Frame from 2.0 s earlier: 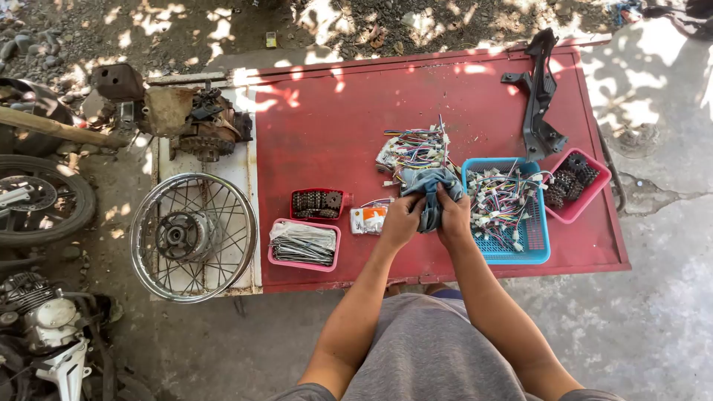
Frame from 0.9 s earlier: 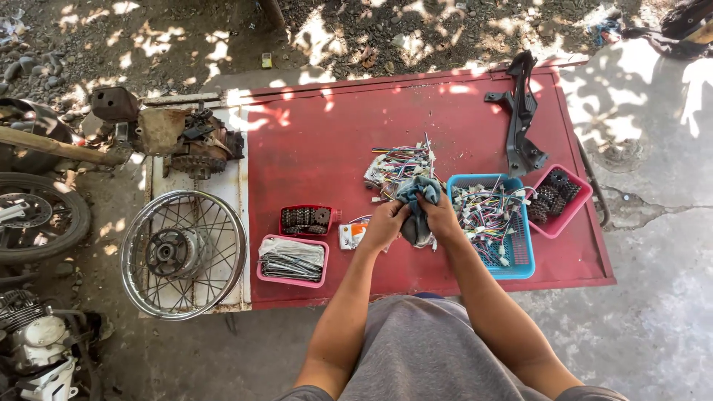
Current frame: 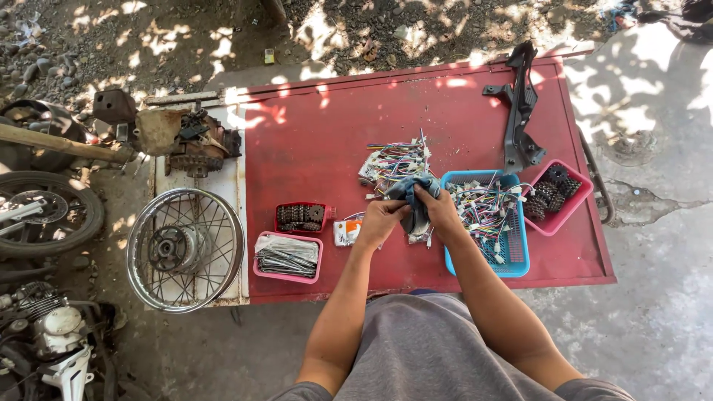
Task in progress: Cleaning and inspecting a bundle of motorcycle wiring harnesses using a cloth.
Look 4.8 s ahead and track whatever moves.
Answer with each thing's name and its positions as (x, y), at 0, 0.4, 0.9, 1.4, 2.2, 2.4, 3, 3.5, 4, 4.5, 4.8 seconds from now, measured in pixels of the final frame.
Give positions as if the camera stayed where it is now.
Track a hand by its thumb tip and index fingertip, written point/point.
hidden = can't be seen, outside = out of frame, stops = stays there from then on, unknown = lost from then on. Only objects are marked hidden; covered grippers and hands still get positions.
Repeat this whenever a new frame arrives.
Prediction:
blue-grey cloth: (414, 200) (412, 202) (412, 215) (425, 200) (407, 198) (409, 200) (406, 197) (421, 188) (413, 183) (389, 194) (380, 207)
short wiring harness with white connector: (403, 205) (404, 202) (395, 192) (393, 192) (397, 195) (400, 195) (396, 191) (396, 186) (384, 193) (375, 203) (373, 207)
left hand: (409, 209)/(411, 206) (408, 209)/(410, 207) (389, 192)/(392, 186) (393, 188)/(389, 186) (409, 199)/(400, 191) (411, 201)/(407, 193) (404, 195)/(399, 192) (391, 196)/(378, 198) (379, 202)/(366, 202) (373, 210)/(357, 212) (373, 211)/(358, 212)
right hand: (411, 185)/(412, 193) (404, 187)/(411, 194) (404, 199)/(407, 201) (425, 186)/(427, 184) (405, 188)/(410, 193) (412, 186)/(415, 191) (411, 181)/(407, 186) (454, 166)/(439, 170) (445, 166)/(437, 168) (413, 178)/(412, 179) (395, 190)/(397, 188)

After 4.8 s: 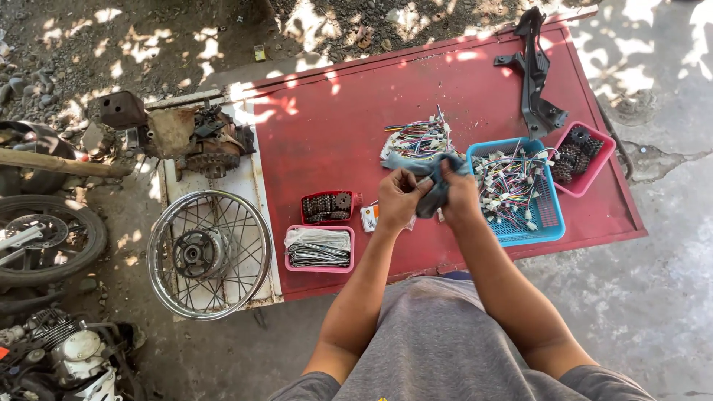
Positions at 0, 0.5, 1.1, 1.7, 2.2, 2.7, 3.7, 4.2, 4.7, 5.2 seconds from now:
blue-grey cloth: (431, 180) (458, 175) (497, 165) (506, 145) (474, 157) (470, 170) (474, 155) (467, 163) (493, 161) (481, 161)
short wiring harness with white connector: (427, 180) (452, 172) (496, 142) (494, 147) (476, 125) (471, 130) (454, 145) (449, 147) (470, 142) (456, 141)
left hand: (430, 184)/(413, 187) (460, 177)/(444, 181) (489, 162)/(472, 167) (499, 153)/(483, 163) (467, 141)/(472, 128) (477, 140)/(473, 134) (465, 140)/(459, 141) (464, 145)/(458, 142) (484, 146)/(478, 140) (469, 142)/(462, 138)
right hand: (446, 161)/(446, 160) (462, 152)/(466, 152) (496, 145)/(498, 152) (516, 120)/(518, 129) (474, 141)/(475, 142) (469, 145)/(468, 153) (471, 149)/(472, 145) (469, 169)/(468, 157) (490, 139)/(494, 155) (469, 158)/(479, 154)

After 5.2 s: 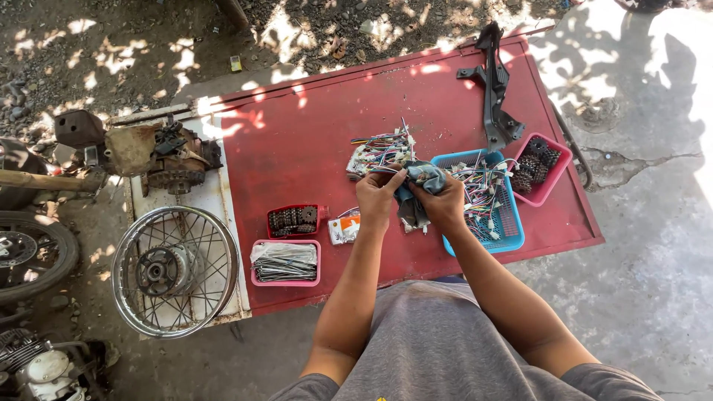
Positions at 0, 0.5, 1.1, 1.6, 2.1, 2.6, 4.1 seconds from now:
blue-grey cloth: (417, 189) (413, 197) (454, 214) (524, 216) (532, 212) (450, 231) (457, 202)
short wiring harness with white connector: (392, 169) (386, 178) (437, 176) (506, 193) hidden hidden hidden
left hand: (405, 171)/(399, 166) (400, 184)/(395, 178) (436, 181)/(442, 186) (498, 200)/(504, 197) (496, 194)/(492, 191) (437, 209)/(438, 208) (440, 193)/(438, 195)
right hand: (405, 186)/(415, 183) (411, 178)/(417, 181) (459, 192)/(473, 188) (521, 198)/(518, 193) (535, 183)/(531, 186) (447, 218)/(443, 212) (444, 194)/(447, 187)

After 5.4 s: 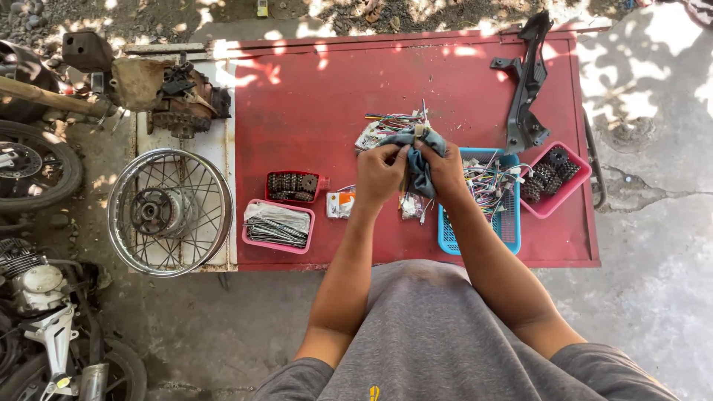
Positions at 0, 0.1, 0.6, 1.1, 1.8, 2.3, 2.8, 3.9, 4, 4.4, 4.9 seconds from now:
blue-grey cloth: (419, 159) (418, 162) (412, 167) (413, 181) (411, 185) (405, 189) (435, 150) (443, 157) (445, 157) (482, 143) (421, 175)
yellow and black wiring harness: (410, 143) (407, 142) (395, 150) (406, 149) (401, 152) (385, 153) (391, 143) (431, 152) (432, 152) (405, 138) (415, 156)
left hand: (408, 148)/(406, 162) (383, 142)/(387, 161) (387, 132)/(388, 133) (405, 137)/(408, 140) (413, 140)/(408, 141) (368, 125)/(376, 130) (380, 129)/(390, 130) (433, 161)/(440, 164) (434, 159)/(441, 163) (406, 135)/(404, 134) (415, 164)/(415, 158)
right hand: (408, 141)/(412, 152) (411, 143)/(416, 156) (413, 146)/(410, 143) (408, 154)/(405, 157) (409, 155)/(406, 156) (398, 171)/(397, 179) (457, 127)/(446, 131) (440, 145)/(446, 151) (443, 146)/(449, 153) (522, 128)/(507, 129) (418, 151)/(423, 153)

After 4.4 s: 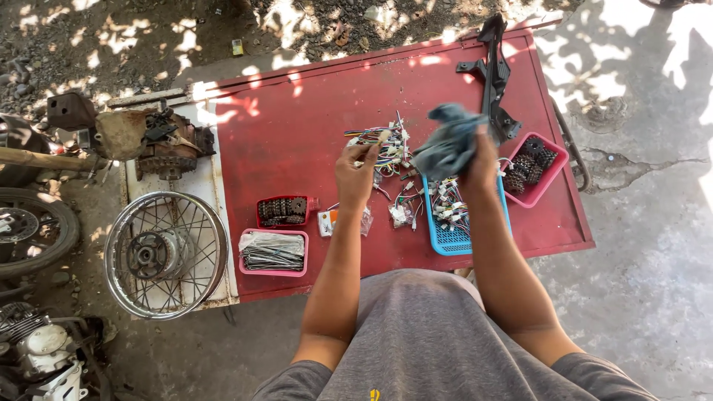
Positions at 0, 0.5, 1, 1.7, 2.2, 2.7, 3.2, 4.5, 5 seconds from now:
blue-grey cloth: (449, 143) (399, 183) (400, 194) (408, 194) (399, 178) (398, 179) (397, 194) (397, 149) (402, 167)
yellow and black wiring harness: (377, 150) (391, 166) (384, 180) (347, 168) (383, 158) (378, 152) (379, 150) (381, 153) (387, 167)
left hand: (376, 147)/(375, 147) (392, 174)/(391, 168) (392, 165)/(387, 161) (324, 144)/(323, 143) (387, 157)/(381, 158) (370, 149)/(365, 149) (377, 147)/(370, 147) (394, 162)/(386, 144) (393, 175)/(391, 160)
right hand: (482, 123)/(469, 127) (392, 161)/(397, 162) (389, 174)/(392, 178) (398, 183)/(402, 178) (385, 170)/(396, 169) (384, 168)/(396, 166) (394, 162)/(392, 162) (394, 155)/(395, 157) (396, 164)/(402, 170)

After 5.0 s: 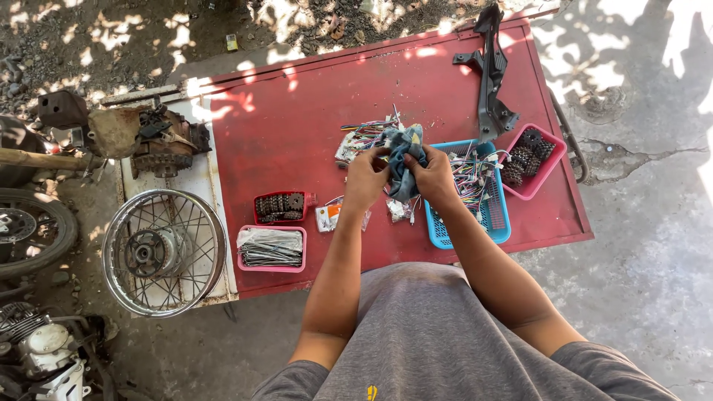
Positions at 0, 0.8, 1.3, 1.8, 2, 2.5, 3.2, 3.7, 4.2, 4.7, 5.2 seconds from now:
blue-grey cloth: (403, 159) (447, 158) (527, 160) (537, 168) (541, 167) (456, 179) (404, 227) (389, 208) (388, 214) (391, 185) (396, 167)
yellow and black wiring harness: (388, 159) (430, 163) (477, 168) (468, 160) (469, 177) (467, 184) (464, 192) (464, 192) (464, 192) (464, 192) hidden
small wiring harness with white plug: hidden hidden hidden hidden hidden hidden (392, 206) (380, 204) (375, 199) (369, 185) (378, 150)
left hand: (395, 167)/(392, 152) (434, 169)/(438, 165) (465, 161)/(467, 164) (487, 165)/(480, 166) (477, 185)/(465, 185) (439, 183)/(436, 178) (391, 216)/(394, 216) (383, 202)/(383, 201) (376, 198)/(373, 200) (367, 185)/(366, 180) (384, 158)/(382, 146)
right hand: (397, 156)/(403, 163) (447, 142)/(451, 159) (541, 143)/(534, 158) (557, 153)/(550, 166) (562, 150)/(553, 164) (465, 179)/(464, 163) (401, 209)/(408, 219) (385, 197)/(389, 191) (382, 203)/(386, 201) (403, 168)/(397, 177) (385, 153)/(390, 156)

